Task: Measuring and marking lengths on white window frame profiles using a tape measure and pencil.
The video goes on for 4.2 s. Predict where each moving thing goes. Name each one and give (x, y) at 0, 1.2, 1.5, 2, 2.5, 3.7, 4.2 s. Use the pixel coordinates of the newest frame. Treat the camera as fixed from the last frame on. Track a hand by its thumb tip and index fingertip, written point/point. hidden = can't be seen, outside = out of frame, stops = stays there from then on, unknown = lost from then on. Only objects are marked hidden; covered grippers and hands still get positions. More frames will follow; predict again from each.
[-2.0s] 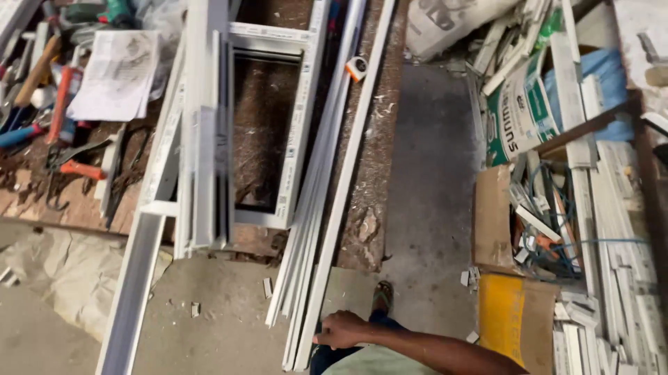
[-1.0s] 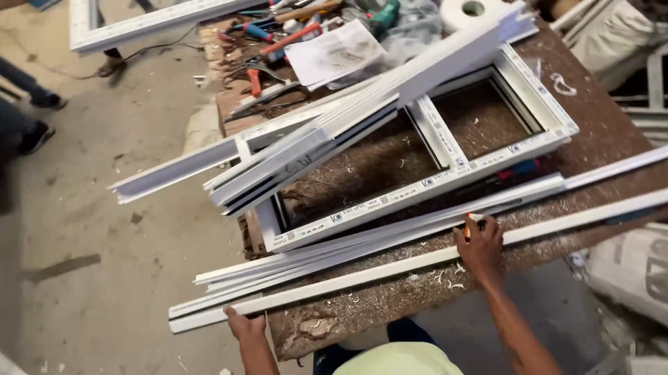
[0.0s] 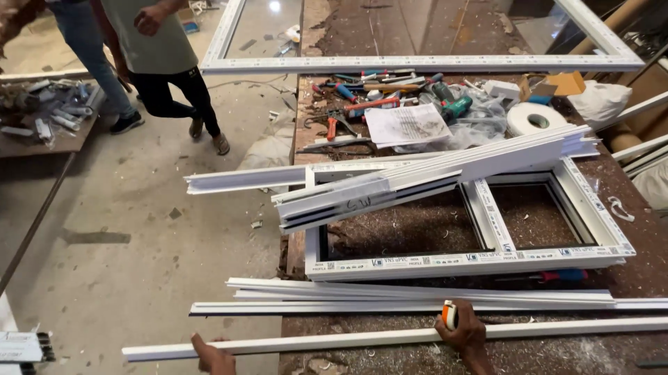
orange and white tape measure: (449, 315) (460, 332) (410, 336) (399, 340) (391, 340) (403, 359) (408, 357)
long white profile strip: (402, 336) (338, 330) (358, 327) (362, 332) (359, 339) (357, 356) (370, 357)
left hand: (196, 329)/(216, 337) outside outside/(235, 365) outside/(240, 359) outside/(237, 369) outside/(220, 374) outside
right hand: (441, 316)/(455, 301) (458, 322)/(457, 319) (416, 333)/(423, 332) (407, 336)/(413, 332) (400, 336)/(406, 334) (413, 361)/(419, 359) (415, 361)/(421, 359)

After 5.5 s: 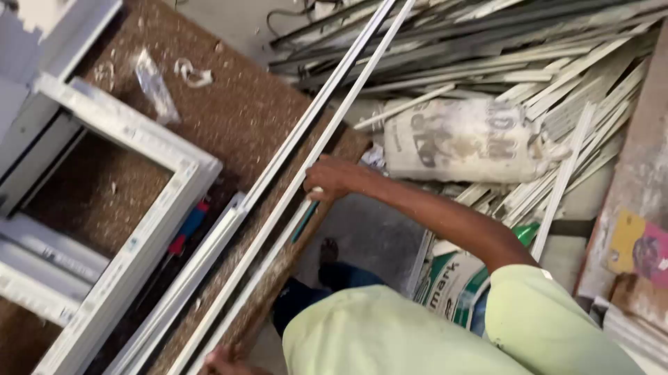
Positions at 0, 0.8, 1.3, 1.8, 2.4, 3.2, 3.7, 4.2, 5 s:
orange and white tape measure: (316, 190) (410, 55) outside outside outside outside outside outside outside
teal pencil: (304, 222) (304, 222) (315, 228) (401, 89) outside outside outside outside outside
long white profile strip: (289, 193) (289, 193) (289, 193) (289, 193) (289, 193) (409, 6) (398, 15) (402, 11) (386, 58)
right hand: (312, 196)/(313, 187) (406, 59)/(404, 58) (424, 4)/(420, 4) outside outside outside outside outside outside

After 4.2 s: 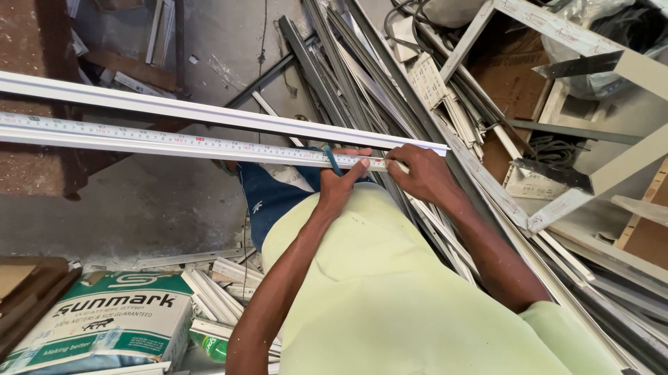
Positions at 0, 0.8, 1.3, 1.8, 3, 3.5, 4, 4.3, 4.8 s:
orange and white tape measure: (400, 166) (411, 168) (414, 170) (417, 172) (409, 163) (412, 163) (407, 163) stops
teal pencil: (333, 160) (330, 156) (352, 148) (345, 170) (349, 173) (346, 173) (344, 175) (342, 171) (341, 169)
right hand: (388, 165)/(389, 160) (327, 167)/(334, 154) (379, 124)/(378, 125) (349, 161)/(347, 150) (320, 169)/(323, 163) (316, 166)/(322, 163) (314, 168)/(317, 165) stops

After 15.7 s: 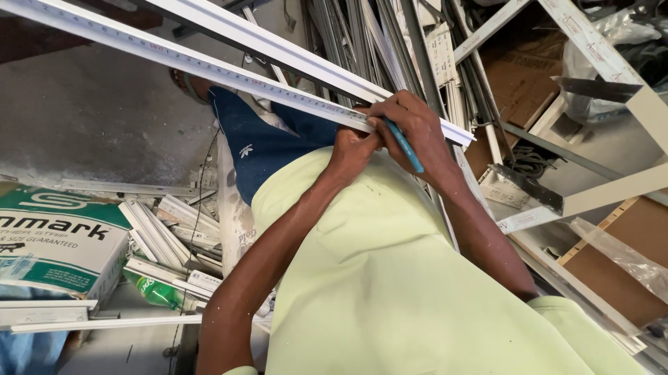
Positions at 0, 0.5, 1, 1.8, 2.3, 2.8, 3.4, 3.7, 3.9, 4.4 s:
orange and white tape measure: hidden (409, 162) (411, 164) (421, 136) (403, 128) (437, 122) (420, 150) (420, 158) (432, 162) (470, 160)
teal pencil: (403, 145) (408, 138) (410, 137) (416, 81) (412, 81) (443, 53) (418, 90) (419, 102) (429, 108) (482, 113)
long white profile strip: (193, 67) (206, 71) (215, 70) outside outside outside outside outside outside outside
long white profile strip with black seal: (318, 69) (318, 69) (318, 69) (318, 69) outside (74, 8) (56, 7) outside outside outside
left hand: (386, 127)/(384, 125) (389, 130)/(384, 130) (389, 130)/(384, 132) (355, 146)/(352, 159) (140, 1)/outside (256, 36)/(231, 58) (200, 36)/(247, 28) (203, 38)/(254, 28) (217, 16)/(260, 27) outside
right hand: (375, 120)/(374, 113) (375, 122)/(371, 111) (374, 124)/(372, 115) (407, 112)/(401, 117) (392, 108)/(399, 106) (409, 91)/(417, 102) (391, 126)/(396, 134) (394, 132)/(394, 135) (409, 143)/(409, 145) (459, 140)/(464, 143)

